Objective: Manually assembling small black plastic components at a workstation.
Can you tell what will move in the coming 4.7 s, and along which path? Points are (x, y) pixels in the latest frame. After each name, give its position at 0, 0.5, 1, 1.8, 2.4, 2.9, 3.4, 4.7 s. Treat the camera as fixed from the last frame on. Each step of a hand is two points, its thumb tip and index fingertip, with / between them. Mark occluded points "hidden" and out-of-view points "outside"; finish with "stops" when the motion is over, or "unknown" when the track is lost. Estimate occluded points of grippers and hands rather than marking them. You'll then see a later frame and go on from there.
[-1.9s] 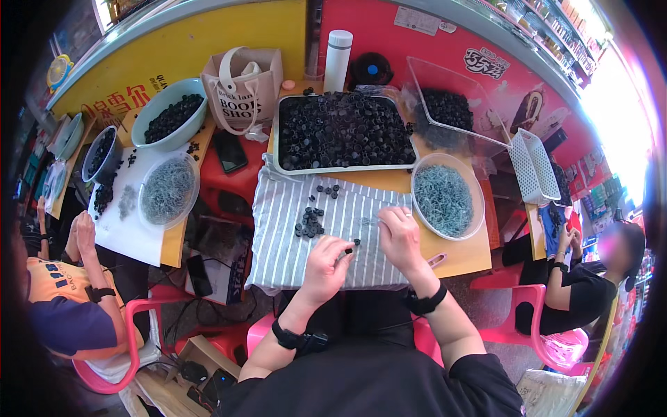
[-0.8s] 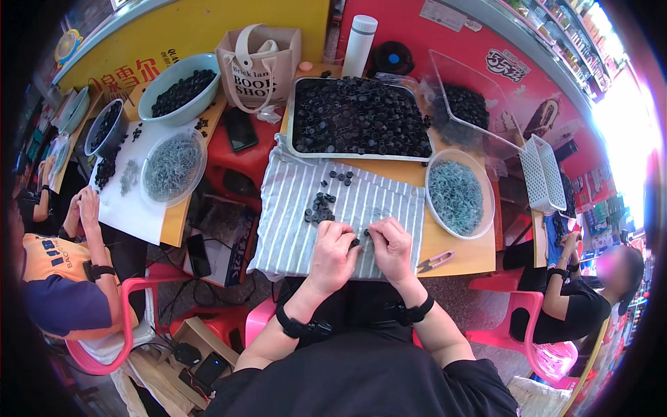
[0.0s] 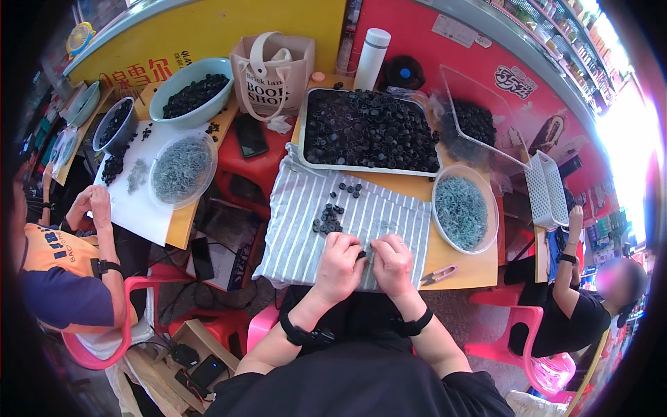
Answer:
handful of black plastic caps: hidden hidden hidden (365, 150) (355, 199) (349, 214) stops
left hand: (363, 260)/(362, 249) (332, 229)/(331, 222) (387, 152)/(400, 119) (366, 159)/(363, 157) (358, 216)/(358, 204) (339, 236)/(338, 226) (341, 235)/(342, 224) (348, 261)/(356, 251)
right hand: (378, 250)/(375, 244) (377, 253)/(375, 248) (382, 260)/(381, 252) (381, 261)/(379, 255) (385, 249)/(383, 248) (390, 247)/(391, 244) (386, 252)/(388, 249) (381, 272)/(387, 268)

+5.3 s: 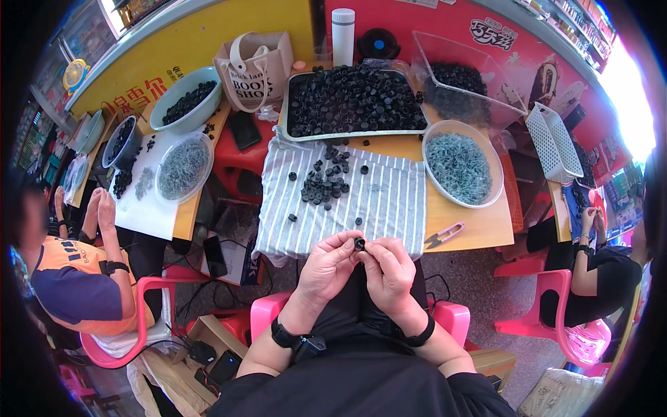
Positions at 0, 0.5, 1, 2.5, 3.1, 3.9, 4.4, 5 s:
small black plastic cap: (292, 217) (292, 217) (292, 217) (292, 217) (292, 217) (290, 218) (319, 220) hidden
left hand: (346, 241)/(358, 234) (347, 243)/(358, 235) (348, 242)/(359, 235) (361, 257)/(367, 241) (364, 251)/(364, 229) (297, 226)/(292, 213) (322, 227)/(322, 214) (349, 234)/(350, 222)
right hand: (363, 252)/(368, 246) (363, 251)/(367, 245) (364, 251)/(368, 244) (359, 252)/(372, 249) (367, 249)/(364, 228) (385, 212)/(384, 207) (379, 230)/(378, 229) (388, 193)/(383, 191)

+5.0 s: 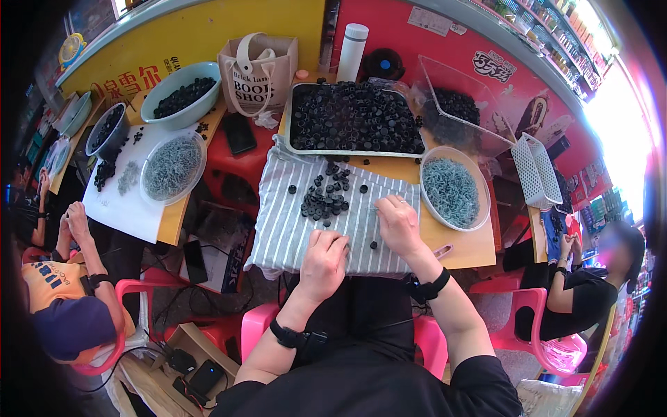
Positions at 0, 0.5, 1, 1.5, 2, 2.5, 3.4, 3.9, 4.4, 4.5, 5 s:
small black plastic cap: (373, 245) (373, 245) (373, 245) (373, 245) (373, 245) hidden hidden (379, 251) (386, 259) (387, 257) (384, 248)
left hand: (344, 250)/(347, 239) (344, 250)/(347, 237) (344, 251)/(348, 238) (344, 251)/(348, 238) (345, 251)/(348, 238) (346, 250)/(349, 239) (345, 250)/(347, 237) (367, 252)/(368, 233) (369, 253)/(370, 234) (357, 250)/(357, 230) (340, 253)/(341, 241)
right hand: (383, 212)/(379, 210) (389, 230)/(386, 225) (394, 226)/(393, 221) (393, 227)/(392, 224) (383, 241)/(381, 235) (365, 245)/(364, 240) (374, 255)/(369, 247) (374, 252)/(373, 238) (372, 258)/(379, 251) (374, 257)/(381, 252) (373, 252)/(376, 249)

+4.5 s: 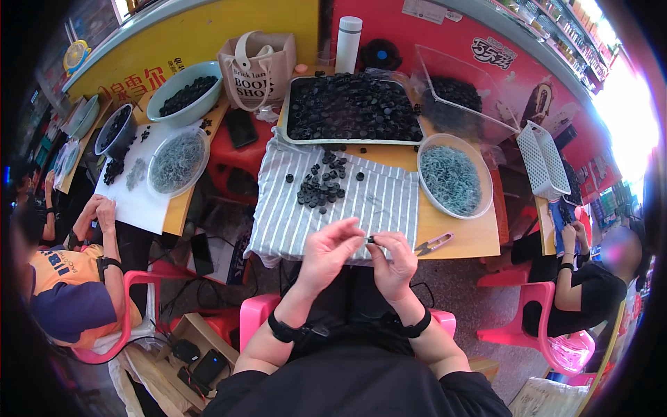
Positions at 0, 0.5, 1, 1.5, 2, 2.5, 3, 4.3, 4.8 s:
small black plastic cap: hidden (341, 233) (343, 232) (346, 237) (347, 238) (348, 240) (348, 240) (350, 241) (371, 238)
left hand: (353, 238)/(353, 218) (336, 241)/(338, 229) (339, 237)/(344, 229) (333, 235)/(342, 229) (334, 236)/(343, 232) (335, 238)/(344, 234) (336, 239)/(343, 236) (350, 249)/(352, 237) (352, 255)/(348, 223)
right hand: (370, 245)/(377, 240) (370, 240)/(373, 237) (371, 244)/(376, 239) (350, 245)/(356, 242) (349, 245)/(356, 243) (347, 250)/(353, 246) (347, 250)/(352, 249) (352, 243)/(356, 241) (374, 238)/(379, 231)

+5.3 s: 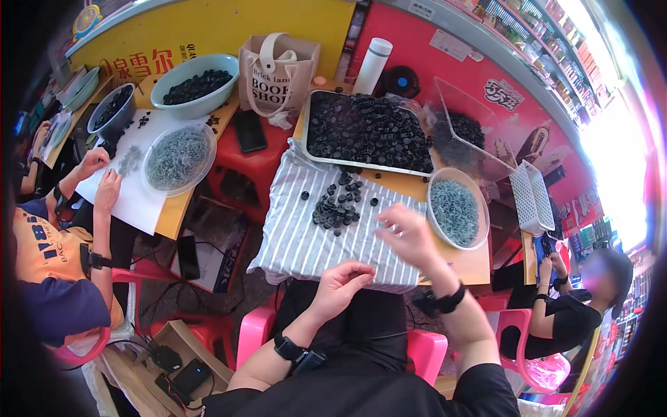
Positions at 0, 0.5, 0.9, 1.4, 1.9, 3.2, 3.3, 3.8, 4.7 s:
small black plastic cap: hidden (363, 238) (366, 270) stops
left hand: (367, 277)/(372, 270) (368, 278)/(373, 274) (359, 270)/(362, 264) stops
right hand: (386, 224)/(388, 217) (365, 244)/(361, 228) (369, 274)/(369, 261) (347, 230)/(346, 224) (345, 233)/(345, 226) (361, 228)/(358, 226) (348, 222)/(346, 219) (346, 219)/(347, 220) (341, 221)/(340, 221)

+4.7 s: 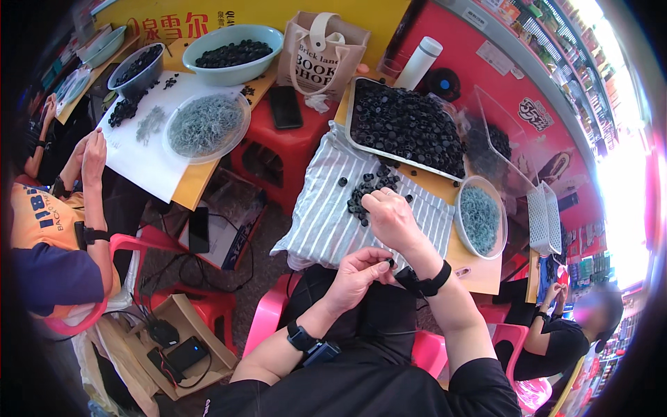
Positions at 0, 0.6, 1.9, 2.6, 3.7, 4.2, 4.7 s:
right hand: (373, 212)/(373, 212) (401, 229)/(398, 219) (390, 275)/(397, 269) (388, 273)/(394, 270) (387, 277)/(396, 273) (384, 275)/(391, 272) (381, 277)/(389, 275)

